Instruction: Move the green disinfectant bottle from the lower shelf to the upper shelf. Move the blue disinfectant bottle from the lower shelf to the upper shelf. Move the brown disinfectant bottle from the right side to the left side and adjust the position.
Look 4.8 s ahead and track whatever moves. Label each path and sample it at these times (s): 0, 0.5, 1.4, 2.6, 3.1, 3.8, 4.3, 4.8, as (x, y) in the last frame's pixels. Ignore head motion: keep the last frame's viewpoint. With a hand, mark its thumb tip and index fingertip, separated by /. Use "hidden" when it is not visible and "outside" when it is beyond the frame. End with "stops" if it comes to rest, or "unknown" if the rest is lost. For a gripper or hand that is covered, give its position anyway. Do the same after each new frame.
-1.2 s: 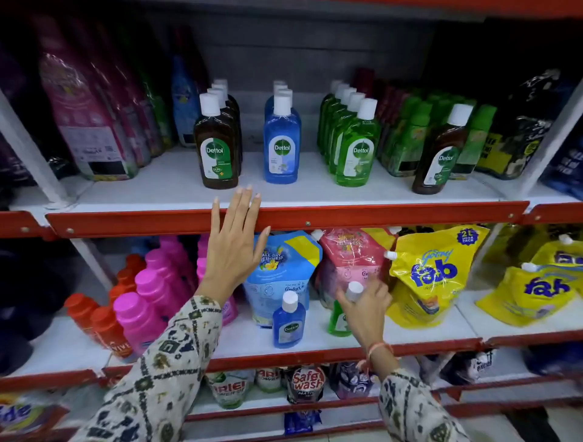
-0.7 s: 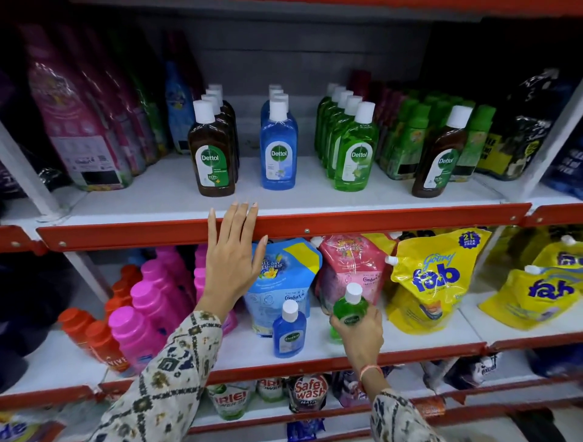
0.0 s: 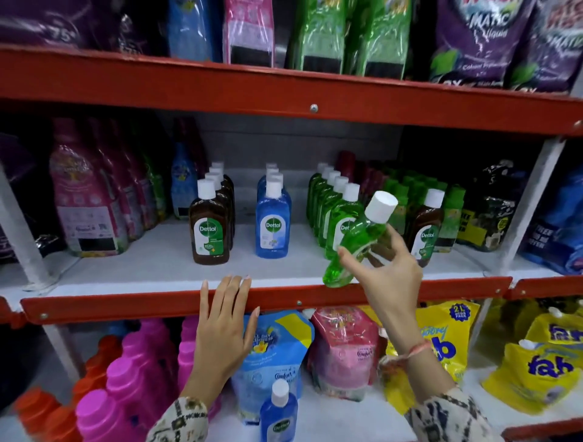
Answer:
blue Dettol disinfectant bottle: (279, 416) (279, 416) (279, 416) (307, 255) (284, 240) stops
brown Dettol disinfectant bottle: (424, 230) (424, 230) (424, 230) (424, 230) (424, 230) (424, 230) (423, 233) (321, 231)
left hand: (256, 306)/(246, 278) (256, 305)/(245, 278) (252, 302)/(244, 276) (251, 308)/(247, 282) (254, 306)/(247, 281) (265, 294)/(251, 269) (264, 299)/(252, 270) (205, 297)/(190, 267)
right hand: (340, 250)/(380, 223) (341, 236)/(360, 224) (275, 395)/(303, 372) (288, 268)/(325, 239) (270, 242)/(298, 225) (393, 240)/(415, 231) (402, 240)/(440, 243) (294, 247)/(335, 230)

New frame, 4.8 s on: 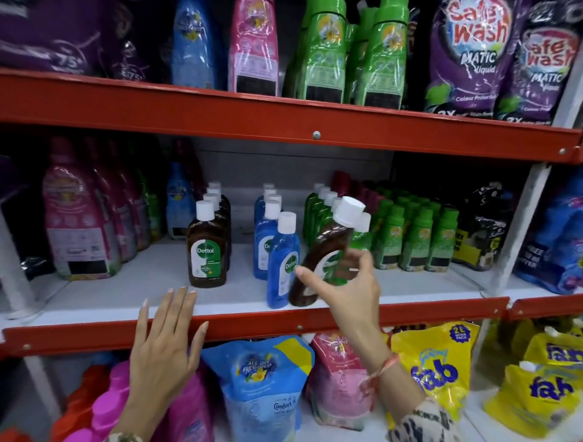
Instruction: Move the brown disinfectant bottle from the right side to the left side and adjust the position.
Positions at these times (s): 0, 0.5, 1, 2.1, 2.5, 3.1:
brown Dettol disinfectant bottle: (324, 254) (207, 258) (203, 263) stops
left hand: (202, 323)/(187, 291) (170, 324)/(156, 298) (175, 317)/(164, 298) (210, 277)/(231, 261) (269, 259)/(297, 277) (256, 249)/(286, 259)
right hand: (297, 271)/(337, 252) (179, 271)/(232, 257) (183, 274)/(228, 257) (290, 260)/(290, 255) (301, 261)/(291, 281) (302, 263)/(295, 280)

